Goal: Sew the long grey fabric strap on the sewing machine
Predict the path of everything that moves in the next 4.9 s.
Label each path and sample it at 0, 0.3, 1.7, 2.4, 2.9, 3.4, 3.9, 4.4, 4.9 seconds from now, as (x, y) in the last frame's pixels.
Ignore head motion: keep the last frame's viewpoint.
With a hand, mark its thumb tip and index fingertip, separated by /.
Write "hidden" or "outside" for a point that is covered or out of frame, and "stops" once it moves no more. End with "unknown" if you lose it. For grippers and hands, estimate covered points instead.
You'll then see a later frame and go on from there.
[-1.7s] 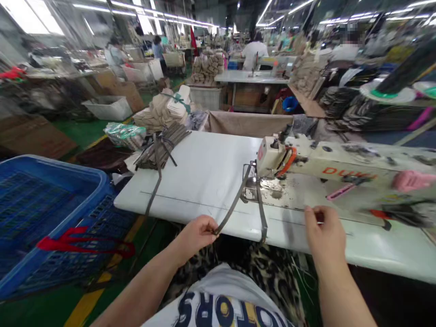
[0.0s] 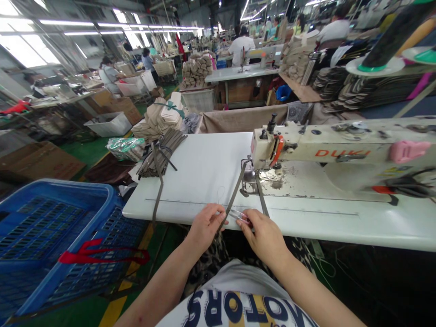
long grey fabric strap: (237, 186) (238, 186) (231, 191) (230, 197) (226, 196) (262, 205) stops
pink thread snips: (239, 216) (238, 216) (295, 195) (345, 172) stops
left hand: (226, 212)/(226, 217) (229, 213)/(227, 217) (196, 238)/(191, 246) (169, 261)/(160, 264) (199, 258)/(202, 252) (241, 207)/(249, 198) (251, 190)/(260, 184) stops
right hand: (240, 219)/(242, 221) (237, 218)/(240, 221) (298, 196)/(292, 200) (368, 160)/(380, 146) (273, 246)/(270, 242) (262, 254)/(264, 267) (267, 249)/(259, 256) (270, 244)/(265, 264) (270, 245)/(266, 268)

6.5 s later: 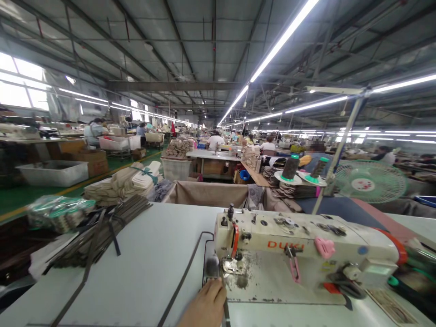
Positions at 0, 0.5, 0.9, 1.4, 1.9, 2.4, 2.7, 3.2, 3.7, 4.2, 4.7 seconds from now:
long grey fabric strap: (225, 309) outside (225, 320) (224, 324) outside outside outside (225, 322) (225, 326) stops

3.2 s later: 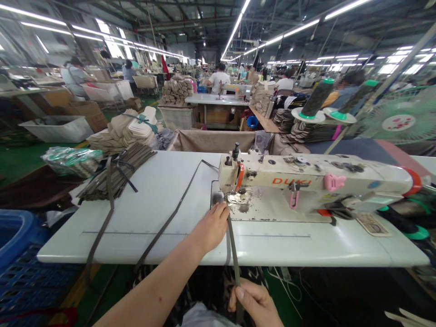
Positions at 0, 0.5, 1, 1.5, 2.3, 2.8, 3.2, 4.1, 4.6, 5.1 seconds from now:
left hand: (226, 220)/(232, 210) (227, 221)/(230, 219) (226, 222)/(230, 215) (226, 221)/(231, 215) (226, 220)/(232, 210) (227, 223)/(232, 216) (203, 221)/(208, 211) (129, 282)/(137, 252) unknown
right hand: (236, 287)/(230, 313) (230, 280)/(228, 283) (234, 281)/(230, 303) (234, 281)/(230, 306) (237, 285)/(231, 310) (234, 277)/(228, 284) (237, 281)/(233, 304) (238, 277)/(235, 306) (239, 274)/(235, 299) (236, 278)/(233, 288)

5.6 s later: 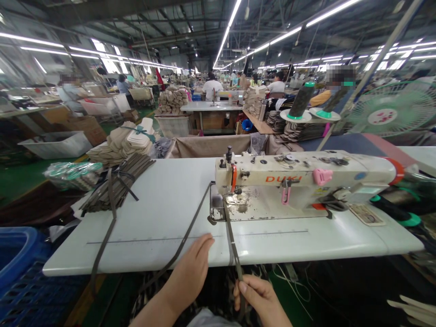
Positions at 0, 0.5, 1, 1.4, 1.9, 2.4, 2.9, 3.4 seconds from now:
left hand: (203, 256)/(215, 242) (225, 224)/(230, 215) (226, 222)/(231, 212) (226, 224)/(231, 218) (227, 225)/(232, 220) (206, 253)/(202, 223) (186, 249)/(193, 230) (149, 249)/(163, 225)
right hand: (238, 279)/(235, 298) (238, 283)/(237, 304) (239, 280)/(235, 302) (239, 287)/(237, 308) (235, 276)/(232, 289) (238, 276)/(235, 295) (240, 272)/(237, 295) (244, 268)/(242, 287)

